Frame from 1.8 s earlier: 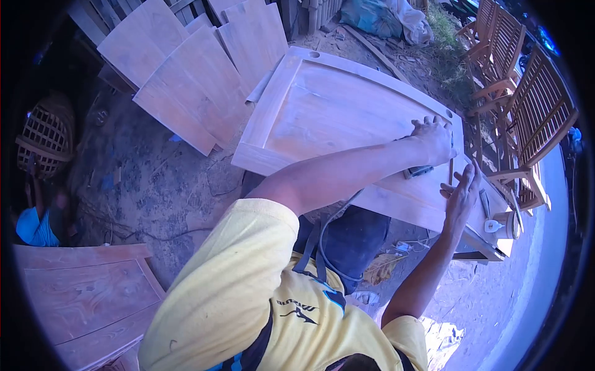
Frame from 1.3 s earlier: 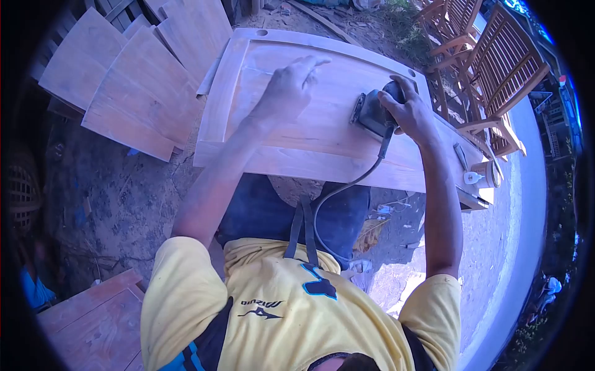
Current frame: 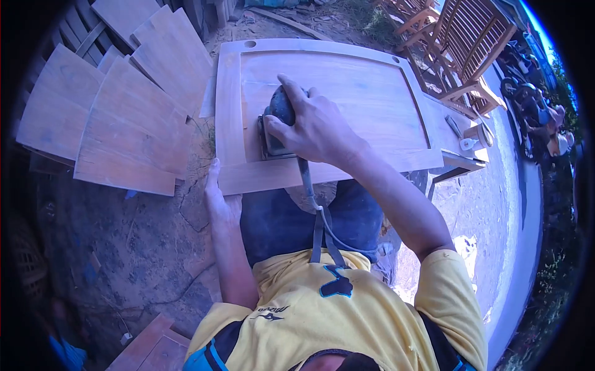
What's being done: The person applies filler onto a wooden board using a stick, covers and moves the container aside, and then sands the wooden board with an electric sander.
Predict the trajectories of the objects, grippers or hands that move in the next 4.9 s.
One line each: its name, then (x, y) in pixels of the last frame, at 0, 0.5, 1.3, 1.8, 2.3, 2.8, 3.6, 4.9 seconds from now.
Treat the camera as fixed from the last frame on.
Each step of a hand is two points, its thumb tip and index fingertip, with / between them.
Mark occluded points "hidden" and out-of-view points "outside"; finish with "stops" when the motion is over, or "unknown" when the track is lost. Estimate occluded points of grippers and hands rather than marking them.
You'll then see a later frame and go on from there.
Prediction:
dark teal electric sander: (280, 123) (392, 123) (274, 118) (415, 124) (352, 103) (394, 98) (376, 80) (254, 96)
left hand: (213, 161)/(225, 151) (217, 160)/(220, 152) (216, 162)/(222, 153) (224, 165)/(218, 153) (225, 164)/(220, 152) (223, 169)/(216, 154) (231, 162)/(224, 146) (230, 161)/(226, 141)
right hand: (273, 120)/(295, 76) (397, 124)/(401, 89) (266, 116)/(284, 77) (421, 127)/(424, 93) (347, 105)/(354, 71) (395, 90)/(406, 64) (377, 70)/(392, 55) (243, 73)/(277, 68)

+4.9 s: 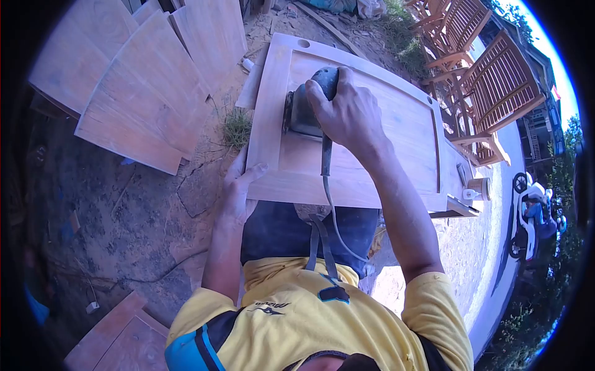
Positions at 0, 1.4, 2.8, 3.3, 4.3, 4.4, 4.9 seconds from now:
dark teal electric sander: (310, 106) (402, 140) (439, 154) (419, 166) (413, 117) (425, 117) (386, 86)
left hand: (265, 165)/(260, 139) (273, 138)/(265, 126) (272, 140)/(263, 127) (268, 140)/(262, 127) (270, 145)/(261, 125) stops
right hand: (310, 80)/(338, 84) (402, 142)/(413, 115) (444, 151)/(454, 133) (422, 166)/(438, 146) (414, 111)/(427, 93) (428, 108)/(441, 96) (386, 70)/(403, 67)

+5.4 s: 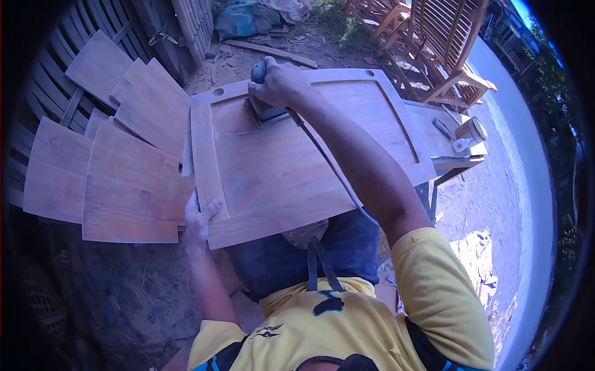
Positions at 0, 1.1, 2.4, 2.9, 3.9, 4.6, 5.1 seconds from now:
dark teal electric sander: (265, 95) (221, 109) (260, 130) (320, 110) (339, 87) (366, 93) (294, 146)
right hand: (251, 88)/(274, 66) (206, 95)/(236, 66) (247, 119)/(279, 90) (311, 92)/(336, 70) (335, 74)/(349, 57) (362, 81)/(374, 60) (290, 157)/(296, 114)

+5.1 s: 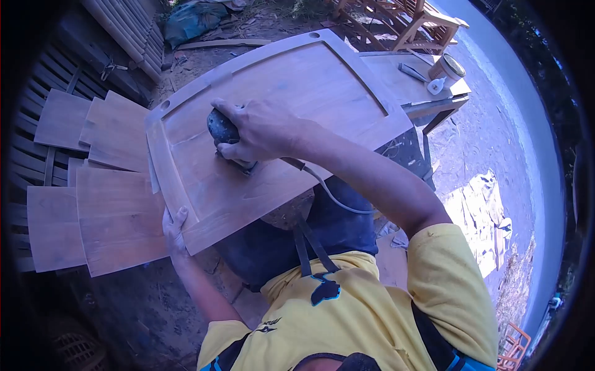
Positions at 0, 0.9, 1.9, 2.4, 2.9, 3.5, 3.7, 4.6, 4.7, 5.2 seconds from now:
dark teal electric sander: (230, 137) (271, 135) (213, 162) (188, 200) (187, 203) (305, 115) (262, 142) (276, 100) (242, 121) (316, 59)
left hand: (183, 208)/(178, 195) (178, 204)/(179, 195) (179, 226)/(186, 210) (173, 227)/(181, 210) (170, 228)/(178, 208) (185, 224)/(185, 206) (188, 224)/(183, 206) stops
right hand: (226, 150)/(225, 104) (264, 134)/(280, 92) (221, 161)/(189, 138) (200, 196)/(168, 181) (201, 200)/(163, 185) (308, 117)/(298, 74) (260, 144)/(256, 99) (265, 96)/(270, 60) (235, 126)/(234, 86) (310, 46)/(322, 25)

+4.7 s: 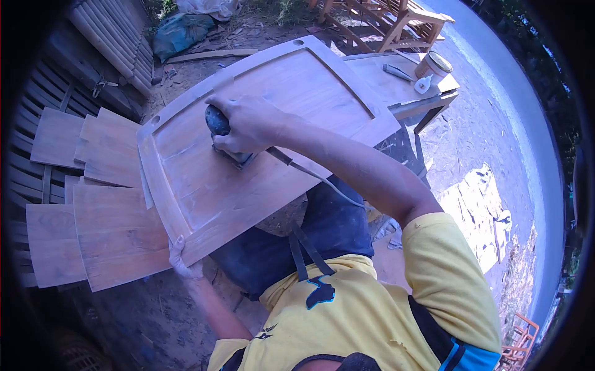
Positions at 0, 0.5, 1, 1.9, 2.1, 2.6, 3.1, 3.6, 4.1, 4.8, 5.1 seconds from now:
dark teal electric sander: (227, 134) (299, 67) (244, 89) (182, 129) (186, 118) (257, 74) (239, 88) (295, 63) (252, 133) (200, 180) (244, 132)
right hand: (220, 140)/(217, 100) (291, 54)/(303, 32) (230, 83)/(232, 54) (160, 119)/(177, 90) (164, 108)/(180, 78) (241, 59)/(259, 37) (226, 88)/(232, 56) (284, 54)/(295, 31) (246, 137)/(248, 97) (192, 184)/(193, 140) (236, 137)/(238, 94)

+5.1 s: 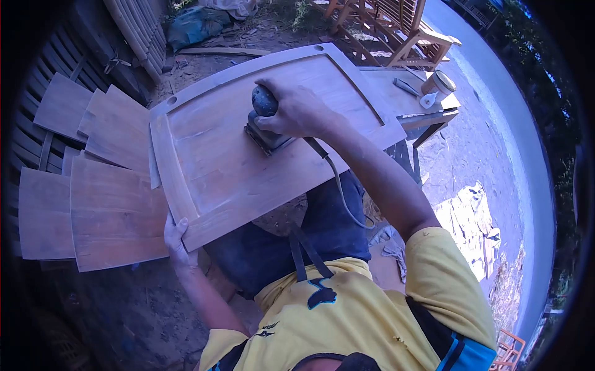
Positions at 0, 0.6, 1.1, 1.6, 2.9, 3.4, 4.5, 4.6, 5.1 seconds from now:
dark teal electric sander: (268, 121) (372, 85) (341, 48) (388, 124) (239, 39) (145, 83) (131, 119) (135, 105) (144, 140)
left hand: (183, 219)/(177, 197) (279, 109)/(269, 83) (272, 107)/(271, 81) (272, 108)/(273, 80) (270, 105)/(266, 81) (268, 104)/(267, 88) (269, 112)/(266, 104) (268, 111)/(266, 105) (285, 108)/(272, 93)
right hand: (260, 124)/(266, 84) (375, 82)/(382, 57) (341, 48)/(348, 31) (391, 142)/(399, 109) (238, 46)/(244, 25) (144, 96)/(144, 74) (132, 119)/(124, 100) (136, 106)/(131, 85) (157, 147)/(132, 127)

